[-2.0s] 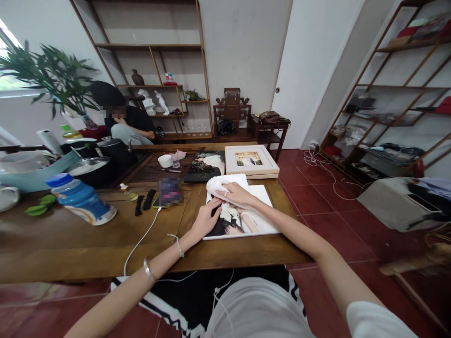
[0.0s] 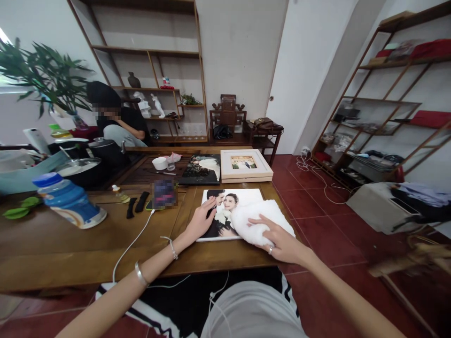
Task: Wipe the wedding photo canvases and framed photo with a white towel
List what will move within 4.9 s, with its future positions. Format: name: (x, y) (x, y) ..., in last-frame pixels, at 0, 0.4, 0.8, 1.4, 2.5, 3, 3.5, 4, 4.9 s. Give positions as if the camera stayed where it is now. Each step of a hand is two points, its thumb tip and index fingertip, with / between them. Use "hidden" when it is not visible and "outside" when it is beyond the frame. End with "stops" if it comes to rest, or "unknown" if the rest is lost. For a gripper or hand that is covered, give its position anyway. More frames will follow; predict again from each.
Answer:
white folded towel: (259, 222) (252, 194) (258, 214) (250, 191) (253, 198) (246, 201) (254, 204) (250, 200) (246, 199)
right hand: (261, 243)/(262, 248) (248, 201)/(251, 206) (255, 230)/(259, 234) (244, 198)/(246, 202) (247, 211)/(243, 211) (244, 213)/(244, 214) (249, 219)/(245, 219) (246, 212)/(248, 213) (246, 214)/(247, 214)

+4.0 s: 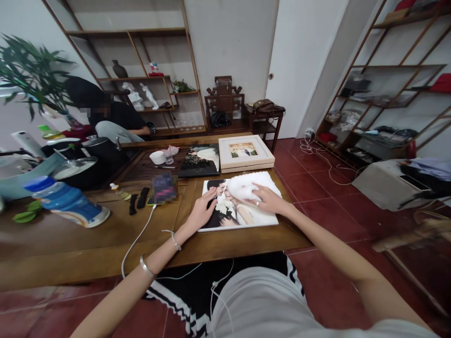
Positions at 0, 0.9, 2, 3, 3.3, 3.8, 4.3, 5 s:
white folded towel: (251, 189) (248, 188) (248, 179) (250, 187) (250, 216) (242, 181) (242, 210) (246, 189)
right hand: (248, 201)/(250, 202) (248, 203)/(250, 203) (241, 188)/(242, 189) (246, 201)/(245, 202) (253, 241)/(246, 238) (236, 192)/(239, 192) (232, 228)/(234, 225) (241, 182)/(246, 189)

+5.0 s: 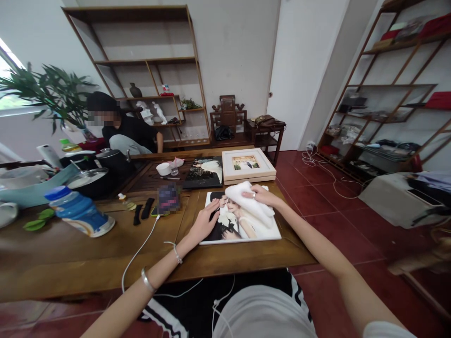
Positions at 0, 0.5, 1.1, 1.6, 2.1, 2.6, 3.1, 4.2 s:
white folded towel: (248, 201) (241, 216) (248, 198) (249, 181) (252, 204) (250, 199) (251, 194) (243, 197)
right hand: (243, 194)/(248, 201) (237, 240)/(233, 236) (242, 215)/(239, 210) (255, 202)/(249, 201) (244, 222)/(238, 219) (243, 216)/(234, 211) (244, 202)/(241, 200) (239, 205)/(236, 206)

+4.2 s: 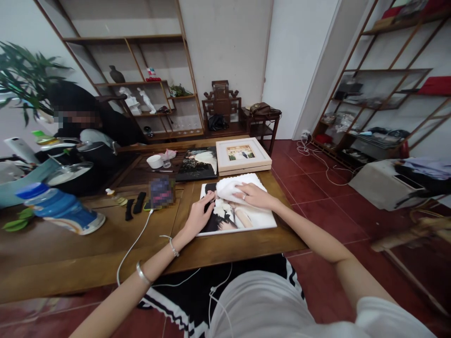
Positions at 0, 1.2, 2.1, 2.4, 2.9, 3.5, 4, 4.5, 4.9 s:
white folded towel: (238, 188) (258, 200) (255, 188) (262, 223) (256, 183) (254, 210) (252, 191) (252, 199) (251, 192)
right hand: (234, 195)/(231, 196) (256, 210)/(253, 211) (251, 200)/(249, 199) (267, 242)/(268, 247) (252, 195)/(243, 192) (256, 234)/(243, 229) (250, 209)/(241, 206) (255, 217)/(245, 215) (249, 210)/(240, 208)

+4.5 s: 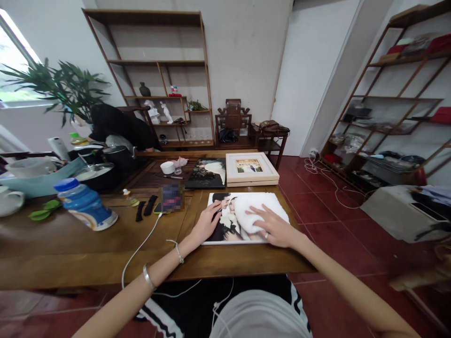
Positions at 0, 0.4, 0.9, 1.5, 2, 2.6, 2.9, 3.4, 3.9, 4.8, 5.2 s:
white folded towel: (259, 212) (258, 205) (257, 204) (253, 234) (259, 199) (258, 209) (264, 195) (267, 233) (256, 193) (265, 205) (261, 228)
right hand: (261, 231)/(251, 229) (255, 224)/(246, 221) (258, 220)/(249, 219) (259, 257)/(248, 258) (257, 214)/(249, 213) (260, 227)/(251, 226) (260, 208)/(253, 206) (273, 258)/(266, 259) (252, 205)/(247, 205) (264, 222)/(259, 222) (265, 253)/(255, 252)

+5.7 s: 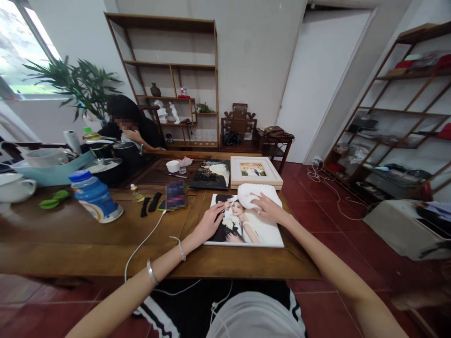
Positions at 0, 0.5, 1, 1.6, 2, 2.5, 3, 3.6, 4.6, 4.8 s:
white folded towel: (258, 197) (252, 236) (262, 207) (264, 203) (241, 225) (263, 208) (232, 196) (272, 223) (246, 209) (233, 239)
left hand: (224, 213)/(229, 208) (224, 213)/(229, 207) (224, 213)/(228, 207) (224, 213)/(228, 208) (219, 207)/(225, 198) (224, 214)/(230, 206) (224, 214)/(231, 209) (224, 214)/(231, 208) (220, 206)/(224, 201) (214, 202)/(219, 197)
right hand: (255, 210)/(249, 209) (254, 262)/(245, 259) (257, 220)/(250, 216) (258, 215)/(250, 212) (236, 249)/(228, 245) (259, 219)/(254, 218) (228, 203)/(225, 205) (268, 242)/(261, 241) (241, 226)/(235, 224) (241, 263)/(233, 263)

